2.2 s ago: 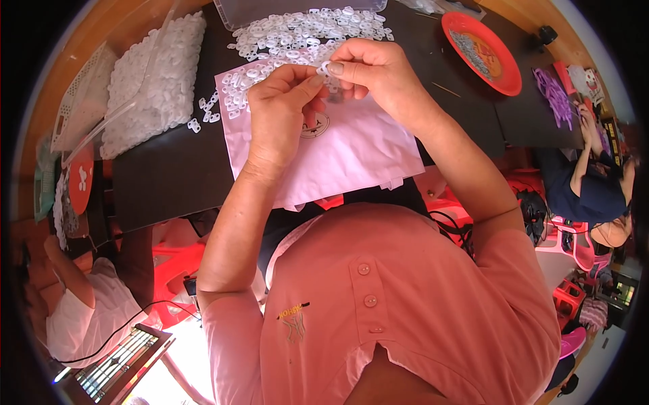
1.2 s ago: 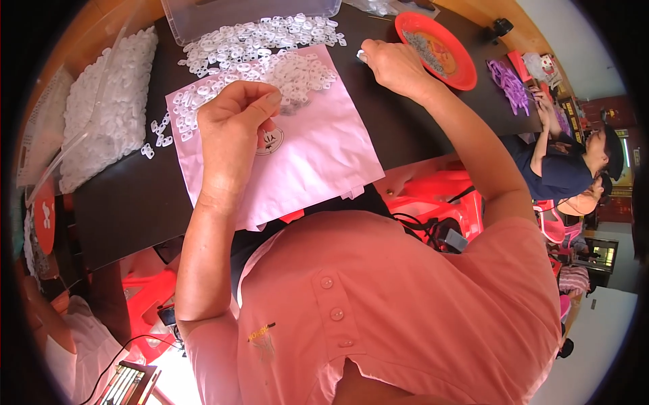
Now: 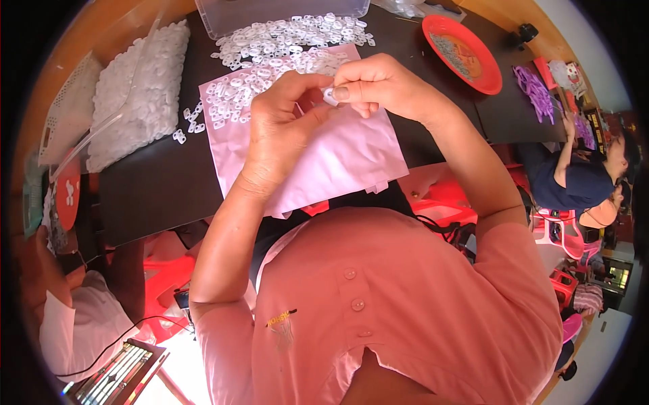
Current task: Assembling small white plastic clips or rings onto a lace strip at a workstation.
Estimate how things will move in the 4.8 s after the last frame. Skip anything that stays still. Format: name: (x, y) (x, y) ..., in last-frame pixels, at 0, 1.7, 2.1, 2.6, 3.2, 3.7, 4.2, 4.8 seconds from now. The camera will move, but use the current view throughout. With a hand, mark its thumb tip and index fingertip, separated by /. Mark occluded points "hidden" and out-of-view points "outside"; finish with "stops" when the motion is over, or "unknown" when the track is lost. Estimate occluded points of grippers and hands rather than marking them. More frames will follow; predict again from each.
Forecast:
small white plastic clip: (331, 96) (319, 94) (318, 100) (320, 97) (325, 87) (319, 83) (314, 84) (309, 91)
left hand: (325, 109)/(328, 88) (334, 106)/(315, 88) (338, 112)/(312, 97) (332, 110)/(314, 92) (328, 104)/(317, 80) (322, 97)/(311, 81) (309, 96)/(308, 94) (301, 98)/(298, 97)
right hand: (338, 94)/(346, 103) (332, 84)/(328, 99) (327, 92)/(327, 104) (330, 90)/(328, 100) (340, 80)/(333, 91) (332, 83)/(328, 88) (324, 84)/(320, 81) (318, 89)/(311, 87)

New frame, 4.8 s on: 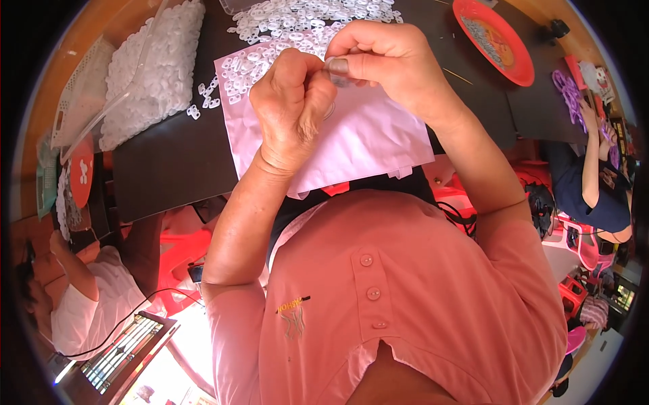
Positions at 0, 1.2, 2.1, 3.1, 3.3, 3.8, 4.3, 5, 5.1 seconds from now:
small white plastic clip: (330, 67) (336, 48) (336, 62) (115, 33) hidden hidden hidden hidden hidden
left hand: (322, 74)/(318, 73) (312, 62)/(318, 58) (343, 78)/(325, 59) unknown
right hand: (340, 65)/(333, 62) (347, 43)/(340, 51) (348, 53)/(344, 63) (359, 16)/(359, 36) (369, 15)/(369, 33) (352, 33)/(361, 53) (347, 40)/(351, 54) (337, 61)/(330, 50) (343, 57)/(337, 50)

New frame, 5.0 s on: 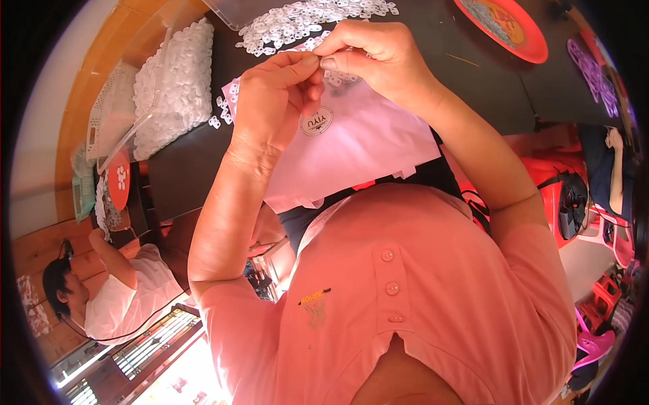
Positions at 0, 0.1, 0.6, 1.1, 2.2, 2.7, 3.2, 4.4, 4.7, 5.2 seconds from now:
small translucent plastic clip piece: (319, 61) (321, 60) (328, 49) (330, 51) (318, 55) (316, 57) (314, 63) hidden hidden hidden
left hand: (309, 57)/(320, 64) (314, 57)/(321, 64) (333, 80)/(332, 74) (324, 58)/(324, 57) (303, 58)/(309, 58) (308, 61)/(310, 58) (312, 64)/(309, 64) (315, 80)/(312, 81) (303, 120)/(300, 118) (315, 100)/(310, 96)
right hand: (329, 63)/(320, 54) (334, 58)/(327, 52) (339, 49)/(335, 44) (336, 43)/(332, 43) (332, 54)/(327, 47) (335, 54)/(330, 49) (328, 64)/(325, 61) (335, 50)/(330, 49) (356, 38)/(347, 33) (369, 30)/(361, 23)

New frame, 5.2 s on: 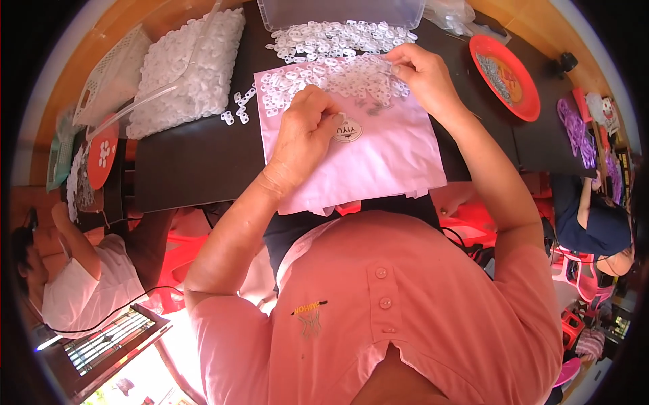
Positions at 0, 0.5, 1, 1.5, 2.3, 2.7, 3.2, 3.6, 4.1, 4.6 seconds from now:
small white plastic clip: hidden hidden (303, 61) (347, 58) (364, 42) (357, 48) (351, 56) (351, 56) (352, 58) (435, 66)
left hand: (335, 121)/(331, 116) (340, 109)/(336, 104) (340, 110)/(337, 105) (315, 63)/(319, 66) (334, 53)/(337, 57) (336, 59)/(339, 62) (342, 59)/(343, 63) (344, 62)/(346, 68) (342, 58)/(347, 66) (337, 58)/(339, 64)
right hand: (393, 67)/(388, 58) (319, 54)/(316, 51) (305, 65)/(301, 59) (358, 58)/(349, 58) (371, 41)/(368, 50) (365, 47)/(361, 56) (358, 54)/(357, 60) (359, 57)/(358, 65) (360, 54)/(359, 63) (439, 65)/(443, 65)

